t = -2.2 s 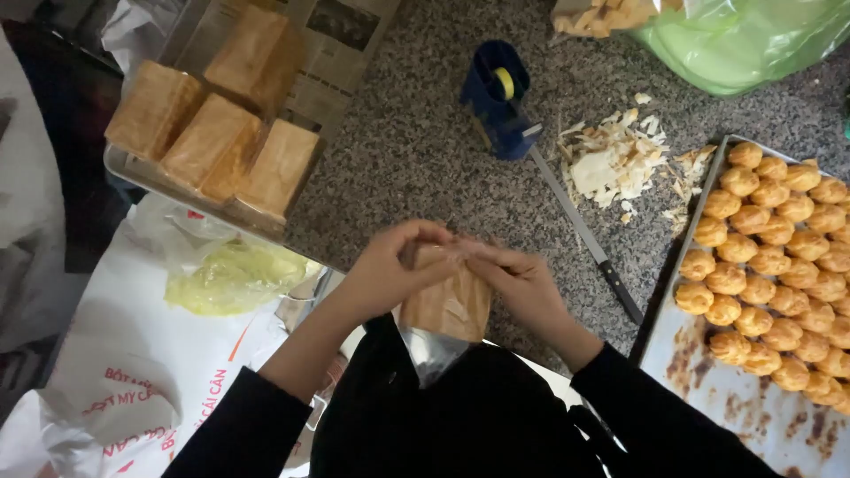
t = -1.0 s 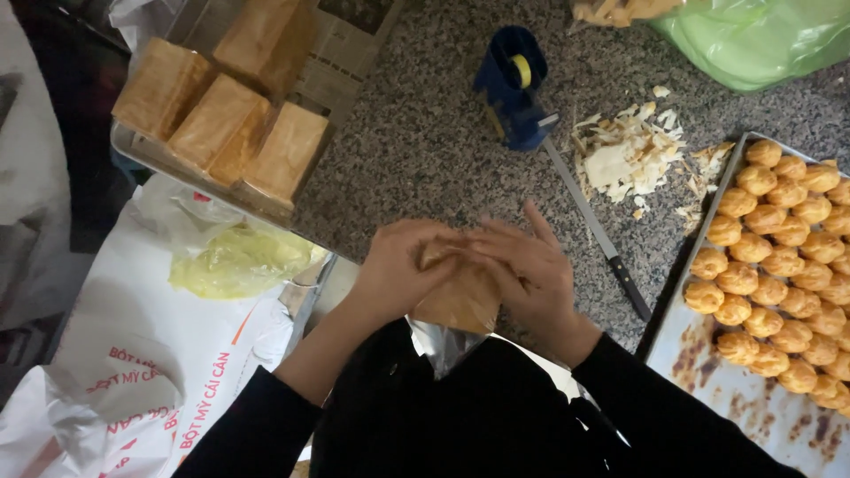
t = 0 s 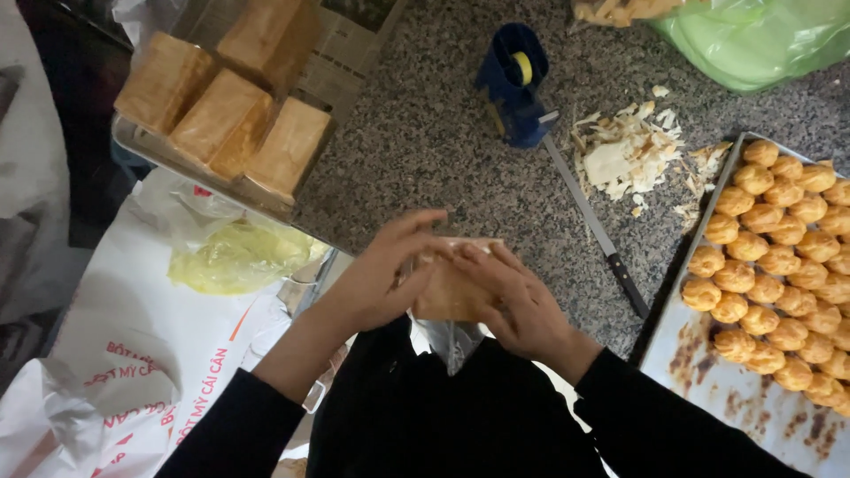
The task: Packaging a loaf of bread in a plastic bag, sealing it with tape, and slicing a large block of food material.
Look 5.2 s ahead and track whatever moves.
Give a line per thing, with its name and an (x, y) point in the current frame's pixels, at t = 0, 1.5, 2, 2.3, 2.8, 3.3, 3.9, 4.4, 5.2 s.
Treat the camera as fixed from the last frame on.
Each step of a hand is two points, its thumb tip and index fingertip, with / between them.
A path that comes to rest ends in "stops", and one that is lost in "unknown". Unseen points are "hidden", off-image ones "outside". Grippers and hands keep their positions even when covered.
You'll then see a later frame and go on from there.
bread loaf in clear plastic bag: (454, 280) (457, 278) (458, 277) (458, 276) (455, 279) (461, 264) (470, 260) stops
left hand: (424, 262)/(453, 250) (457, 308)/(452, 304) (457, 293)/(450, 290) (452, 291)/(449, 273) (443, 322)/(457, 288) (470, 314)/(465, 279) (484, 307)/(473, 279) (479, 307)/(474, 277) (479, 302)/(476, 276)
right hand: (476, 306)/(469, 255) (454, 301)/(468, 310) (459, 289)/(464, 290) (449, 278)/(455, 278) (461, 284)/(460, 264) (543, 220)/(527, 212) (540, 147)/(534, 110) (567, 97)/(564, 101) (561, 115)/(569, 135)

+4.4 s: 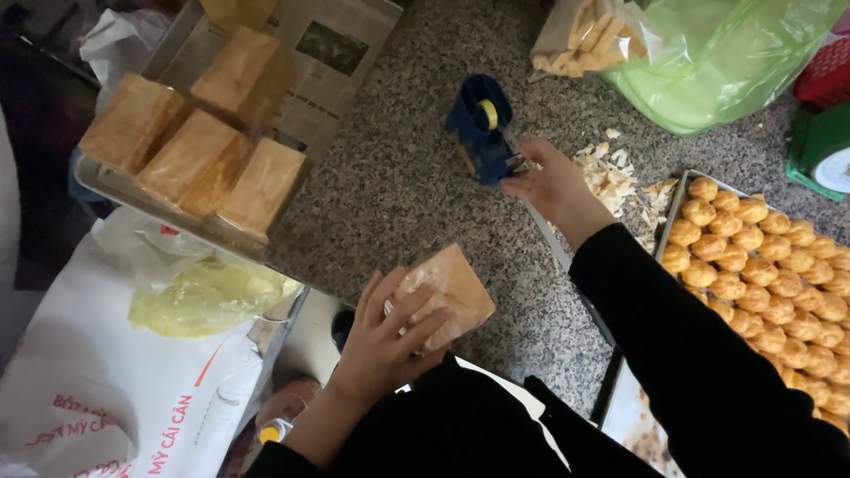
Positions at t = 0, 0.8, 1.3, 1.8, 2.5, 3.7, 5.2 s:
bread loaf in clear plastic bag: (441, 297) (443, 298) (443, 299) (440, 302) (434, 303) (430, 311) (431, 310)
right hand: (525, 141)/(523, 143) (521, 158)/(531, 174) (521, 179)/(509, 188) (477, 211)/(479, 216) (462, 301)/(450, 304) (438, 317)/(433, 284) (424, 254)/(410, 231)

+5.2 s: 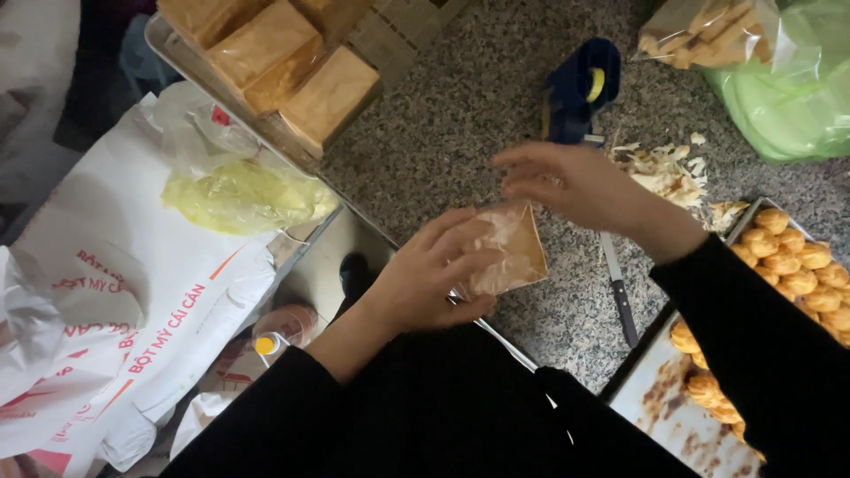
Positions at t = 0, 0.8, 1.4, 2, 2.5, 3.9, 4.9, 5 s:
left hand: (498, 297)/(501, 257) (494, 293)/(502, 280) (500, 299)/(505, 240) (495, 297)/(511, 266) (497, 290)/(505, 272) (497, 292)/(506, 259) stops
right hand: (505, 193)/(492, 168) (520, 191)/(500, 190) (594, 177)/(583, 173) (603, 119)/(604, 119) (603, 125)/(601, 126) (614, 114)/(611, 128) (604, 152)/(571, 164) (602, 152)/(571, 162)

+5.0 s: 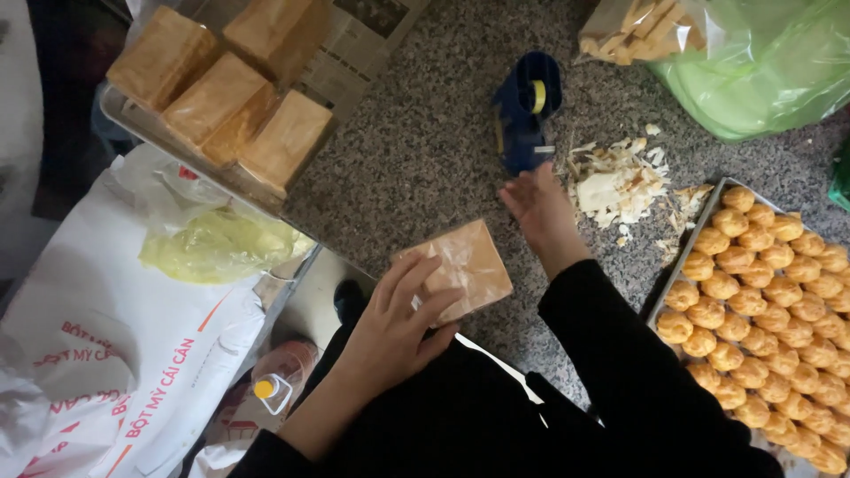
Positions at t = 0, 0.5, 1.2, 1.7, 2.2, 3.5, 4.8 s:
bread loaf in clear plastic bag: (457, 271) (458, 269) (454, 267) (433, 270) (432, 268) (444, 269) (402, 159)
blue tape dispenser: (526, 113) (535, 119) (546, 129) stops
left hand: (458, 323)/(462, 290) (459, 318)/(459, 293) (449, 318)/(452, 301) (417, 304)/(419, 302) (422, 311)/(422, 301) (434, 315)/(436, 283) (364, 179)/(346, 78)
right hand: (551, 162)/(526, 174) (514, 161)/(507, 158) (517, 166)/(511, 170) (437, 287)/(426, 283) (436, 271)/(435, 248) (459, 187)/(460, 196) (375, 176)/(427, 164)

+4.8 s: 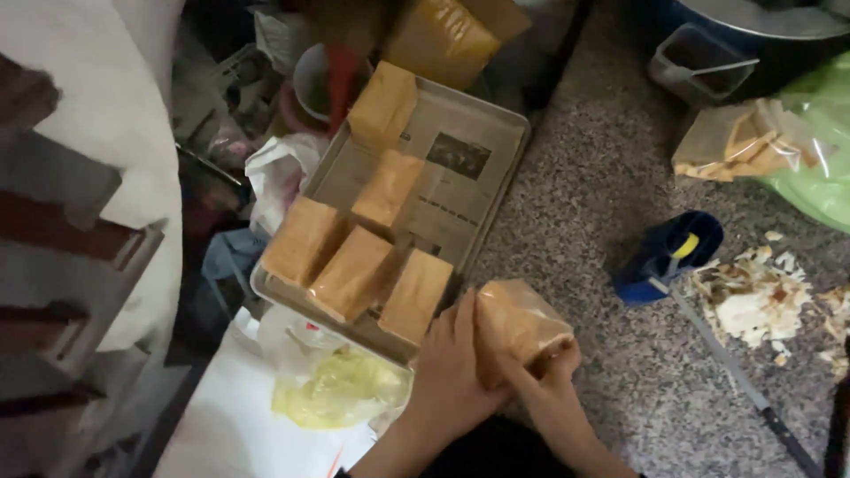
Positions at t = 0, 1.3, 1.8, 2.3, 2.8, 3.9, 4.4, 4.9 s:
bread loaf in clear plastic bag: (521, 329) (311, 198) stops
unwrapped bread loaf: (382, 106) (382, 106) (360, 108) (455, 118) (635, 361) (606, 373) (599, 371) (599, 371)
left hand: (512, 380)/(469, 291) (333, 133)/(299, 114) (353, 131)/(332, 109) (424, 151)/(409, 115) (597, 402)/(612, 310) (560, 381)/(543, 356) (554, 339)/(542, 336) (541, 311)/(528, 312)
right hand: (507, 359)/(544, 325) (483, 408)/(570, 351) (472, 414)/(558, 355) (475, 406)/(571, 349) (602, 443)/(623, 403) (677, 458)/(666, 441) (671, 460)/(658, 447) (690, 444)/(679, 435)

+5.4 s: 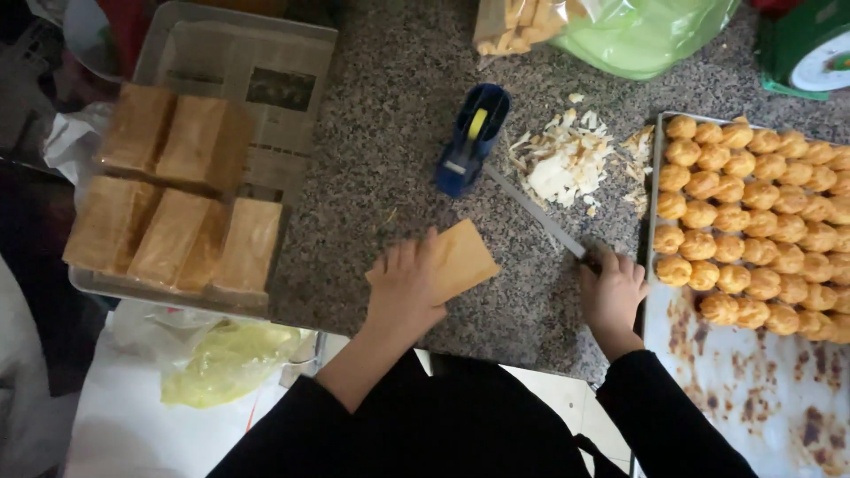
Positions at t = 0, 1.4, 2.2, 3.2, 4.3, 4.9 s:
unwrapped bread loaf: (436, 268) (315, 335) (364, 318) (380, 258) stops
long knife with black handle: (558, 232) (417, 296) (545, 260) (550, 265) hidden (504, 138)
left hand: (437, 305)/(429, 232) (329, 380)/(284, 309) (364, 363)/(351, 289) (582, 295)/(567, 306) (388, 290)/(384, 307) (380, 298)/(370, 268)
right hand: (583, 268)/(595, 255) (441, 311)/(433, 298) (558, 309)/(556, 292) (565, 303)/(560, 279) (492, 253)/(483, 256) (452, 178)/(474, 166)

